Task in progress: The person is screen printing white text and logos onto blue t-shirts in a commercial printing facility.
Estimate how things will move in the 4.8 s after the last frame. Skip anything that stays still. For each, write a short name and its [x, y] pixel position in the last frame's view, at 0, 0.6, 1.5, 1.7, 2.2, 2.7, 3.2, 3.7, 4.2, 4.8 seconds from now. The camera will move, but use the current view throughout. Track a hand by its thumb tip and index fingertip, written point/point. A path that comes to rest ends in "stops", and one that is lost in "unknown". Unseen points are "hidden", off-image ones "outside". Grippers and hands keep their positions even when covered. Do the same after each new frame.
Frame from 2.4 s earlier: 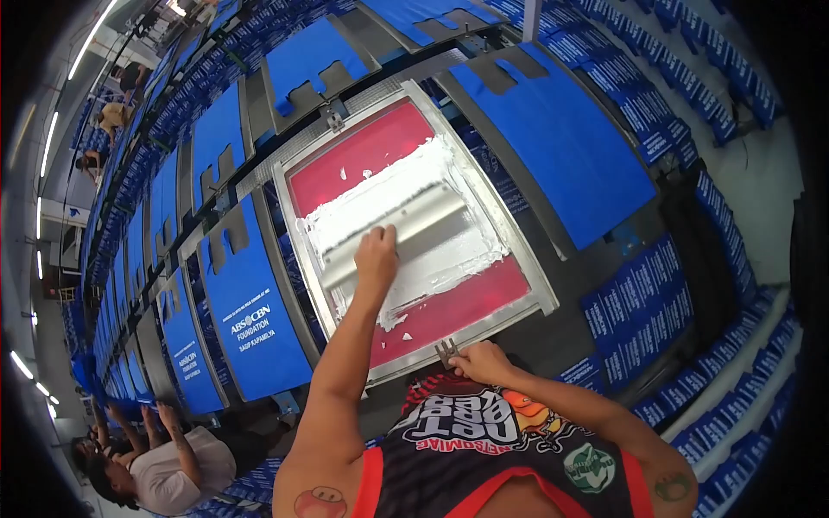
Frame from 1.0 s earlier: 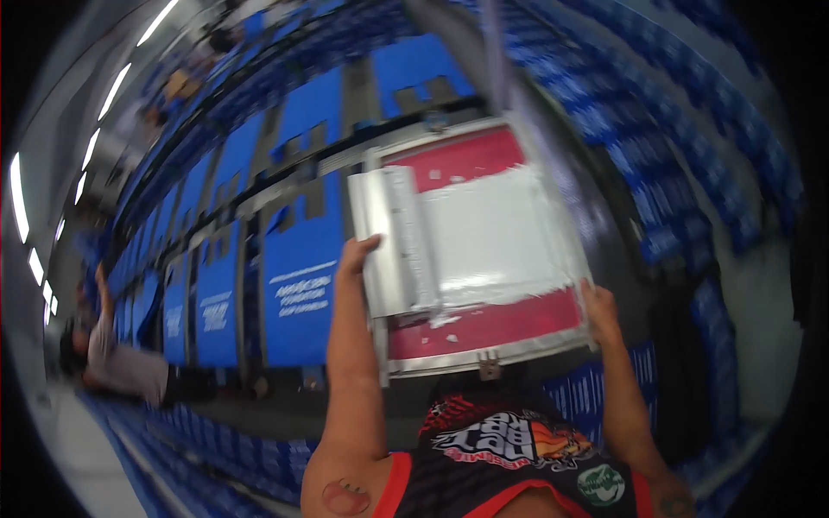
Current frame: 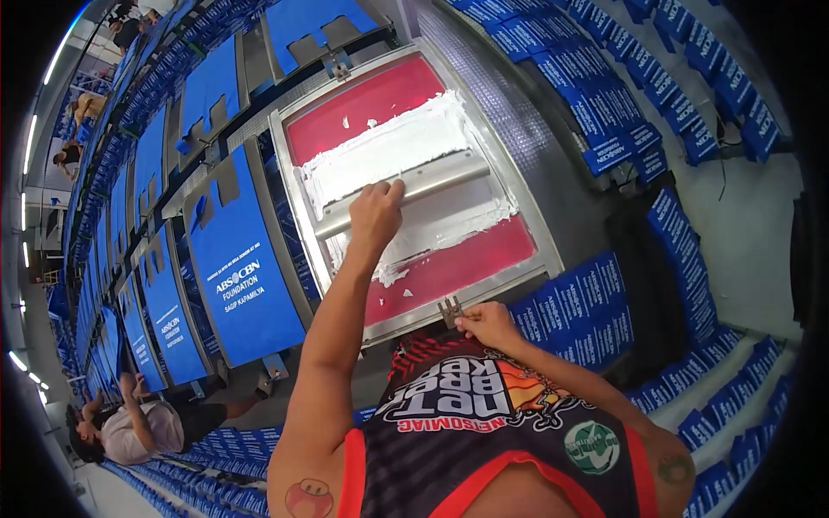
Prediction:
aluminum screen printing frame with red mesh: [404, 194] [393, 187] [393, 187] [393, 187] [393, 187] [391, 189] [388, 181] [387, 183] [391, 183] [555, 144]
metal-handled squeegee: [402, 194] [413, 236] [385, 164] [417, 228] [373, 126] [359, 109] [424, 248] [392, 182] [305, 210] [502, 120]
left hand: [392, 197]/[396, 191] [383, 259]/[375, 245] [330, 205]/[322, 196] [354, 270]/[351, 256] [369, 143]/[362, 122] [349, 126]/[343, 109] [409, 259]/[416, 244] [387, 191]/[387, 180] [292, 214]/[293, 211] [496, 125]/[489, 123]
right hand: [459, 321]/[462, 324] [473, 207]/[469, 192] [455, 141]/[453, 136] [485, 196]/[481, 194] [444, 198]/[455, 190] [445, 323]/[443, 325] [444, 311]/[447, 315] [449, 314]/[451, 315] [519, 190]/[514, 205] [675, 182]/[662, 193]

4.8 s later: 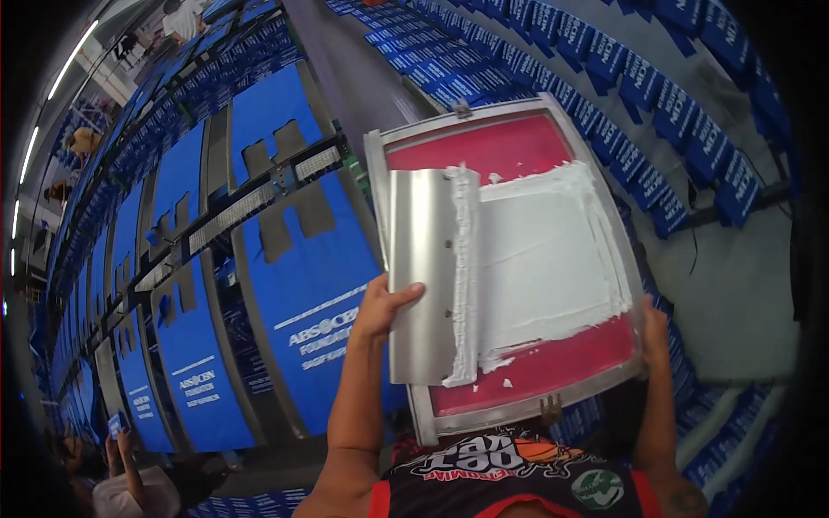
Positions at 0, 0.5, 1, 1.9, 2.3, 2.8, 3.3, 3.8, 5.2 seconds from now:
aluminum screen printing frame with red mesh: [512, 268] [487, 147] [412, 34] [274, 43] [296, 40] [327, 36] [330, 50] [320, 37] [327, 33]
metal-handled squeegee: [431, 276] [434, 157] [363, 50] [285, 48] [333, 17] [370, 6] [375, 20] outside [318, 12]
left hand: [421, 287]/[419, 277] [431, 160]/[422, 163] [360, 53]/[355, 59] [294, 43]/[286, 55] [339, 10]/[339, 21] outside/[381, 9] [377, 12]/[388, 23] outside/[372, 0] [342, 6]/[343, 7]
right hand: [644, 297]/[629, 309] [598, 151]/[600, 174] [501, 18]/[510, 34] [297, 8]/[309, 7] [265, 20]/[272, 25] [267, 27]/[268, 38] [266, 40]/[267, 52] [317, 7]/[315, 19] [288, 20]/[287, 21]

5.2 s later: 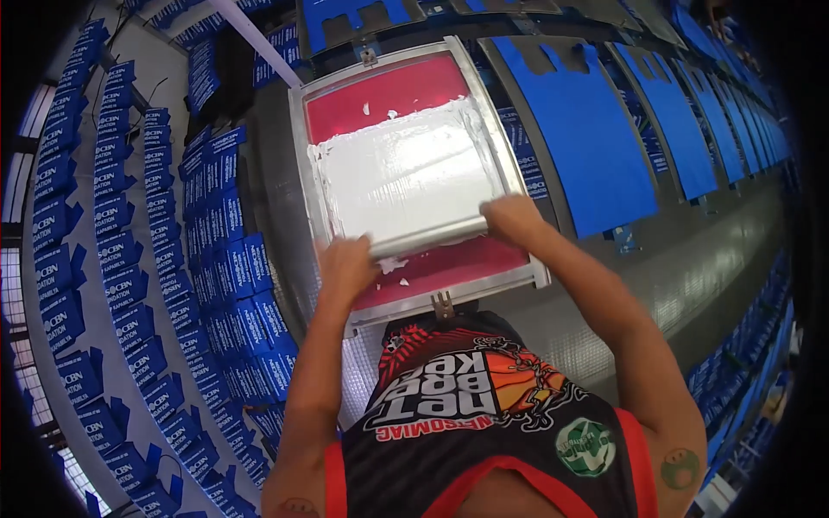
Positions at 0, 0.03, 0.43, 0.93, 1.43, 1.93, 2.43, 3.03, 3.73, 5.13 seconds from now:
aluminum screen printing frame with red mesh: [407, 177] [407, 177] [407, 177] [407, 177] [407, 177] [403, 186] [398, 190] [394, 185] [403, 184] [548, 144]
metal-handled squeegee: [425, 237] [419, 247] [393, 169] [407, 214] [390, 127] [383, 122] [379, 136] [381, 150] [315, 207] [523, 133]
left hand: [381, 265]/[377, 252] [367, 275]/[364, 264] [337, 210]/[334, 200] [339, 238]/[339, 231] [358, 148]/[352, 138] [377, 128]/[376, 112] [374, 148]/[374, 129] [373, 161]/[376, 142] [298, 204]/[296, 203] [526, 127]/[505, 121]
right hand: [486, 225]/[485, 213] [488, 229]/[488, 224] [473, 165]/[469, 161] [482, 193]/[477, 188] [450, 118]/[442, 103] [439, 321]/[443, 324] [434, 320]/[435, 323] [437, 323]/[438, 324] [531, 225]/[529, 234] [650, 227]/[650, 227]

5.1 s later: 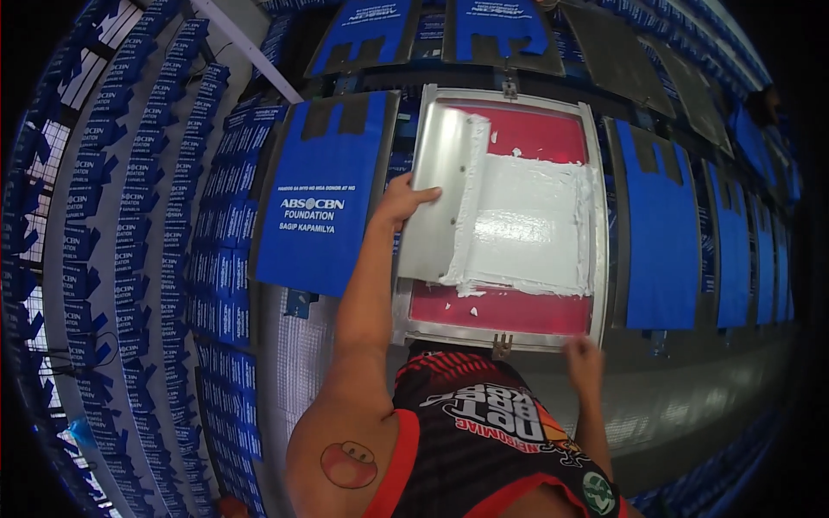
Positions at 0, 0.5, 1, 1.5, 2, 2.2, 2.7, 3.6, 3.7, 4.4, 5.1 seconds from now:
aluminum screen printing frame with red mesh: [508, 218] [507, 218] [504, 215] [504, 215] [504, 215] [504, 215] [504, 215] [509, 222] [503, 222] [506, 218] [566, 223]
metal-handled squeegee: [443, 197] [511, 200] [514, 272] [517, 185] [517, 181] [504, 288] [527, 167] [524, 158] [517, 167] [450, 187] [504, 193]
left hand: [442, 192]/[435, 181] [503, 222]/[497, 193] [501, 279]/[511, 263] [455, 198]/[453, 186] [457, 191]/[454, 181] [441, 267]/[446, 256] [507, 178]/[505, 159] [512, 163]/[514, 146] [507, 177]/[509, 161] [452, 185]/[442, 176] [500, 194]/[491, 188]
right hand: [562, 343]/[567, 342] [502, 351]/[497, 355] [566, 298]/[583, 274] [573, 211]/[570, 203] [576, 207]/[572, 198] [571, 287]/[566, 275] [568, 205]/[579, 186] [498, 355]/[492, 354] [493, 353]/[489, 353] [513, 344]/[513, 349] [652, 315]/[638, 319]

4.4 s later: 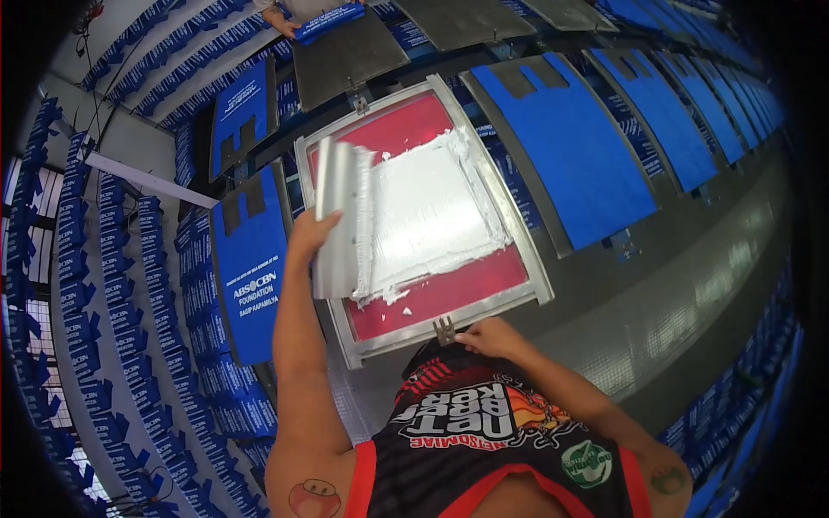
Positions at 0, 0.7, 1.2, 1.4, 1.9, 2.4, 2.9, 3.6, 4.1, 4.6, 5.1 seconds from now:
aluminum screen printing frame with red mesh: [412, 218] [470, 190] [543, 169] [545, 167] [547, 169] [547, 164] [547, 162] [547, 162] [547, 162] [546, 166] [555, 172]
metal-handled squeegee: [341, 220] [381, 201] [488, 159] [501, 159] [548, 115] [592, 178] [594, 208] [567, 157] [558, 148] [543, 98] [538, 88]
left hand: [339, 218]/[332, 215] [373, 205]/[370, 202] [482, 153]/[474, 157] [496, 154]/[485, 158] [544, 127]/[541, 115] [580, 186]/[582, 173] [559, 231]/[557, 225] [523, 177]/[521, 175] [517, 168]/[515, 164] [544, 103]/[536, 91] [537, 97]/[527, 85]
right hand: [464, 325]/[472, 329] [597, 224]/[589, 235] [650, 190]/[645, 202] [647, 186]/[642, 197] [616, 277]/[611, 280] [612, 268]/[608, 272] [634, 193]/[631, 192] [612, 150]/[606, 146] [603, 139]/[599, 137] [621, 250]/[625, 263] [630, 266]/[622, 271]

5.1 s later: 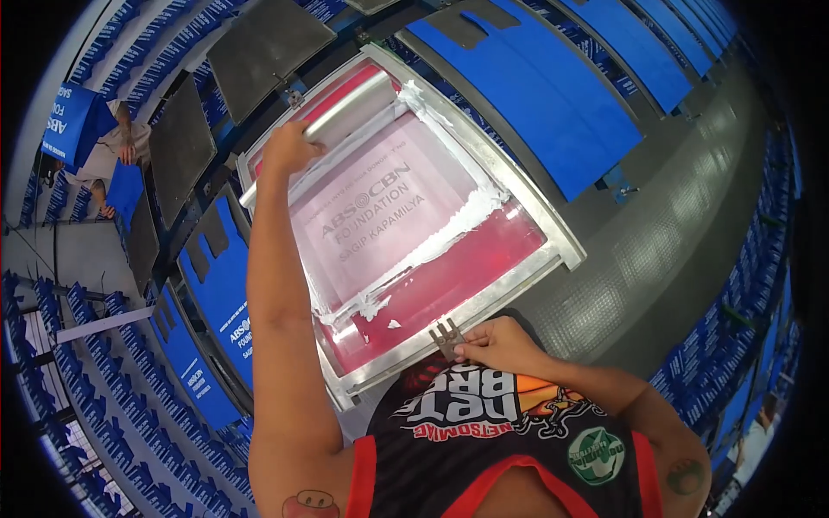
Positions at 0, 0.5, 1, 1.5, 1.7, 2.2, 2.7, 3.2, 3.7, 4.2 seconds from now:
aluminum screen printing frame with red mesh: [386, 218] [381, 201] [378, 203] [389, 208] [388, 202] [521, 120] [527, 109] [524, 113] [517, 112] [529, 102]
metal-handled squeegee: [326, 133] [405, 250] [358, 191] [301, 251] [309, 248] [455, 134] [486, 115] [504, 87] [577, 99] [589, 137]
left hand: [324, 150]/[314, 135] [394, 262]/[398, 244] [353, 204]/[354, 187] [291, 249]/[289, 244] [292, 255]/[291, 253] [444, 131]/[434, 133] [476, 111]/[462, 115] [520, 99]/[488, 89] [577, 119]/[567, 97] [573, 159]/[565, 143]
right hand: [459, 349]/[457, 347] [458, 325]/[460, 327] [460, 329]/[462, 330] [525, 209]/[542, 204] [526, 204]/[528, 212] [643, 137]/[637, 153] [640, 119]/[637, 136] [620, 210]/[619, 220] [607, 218]/[605, 223] [622, 116]/[619, 94]

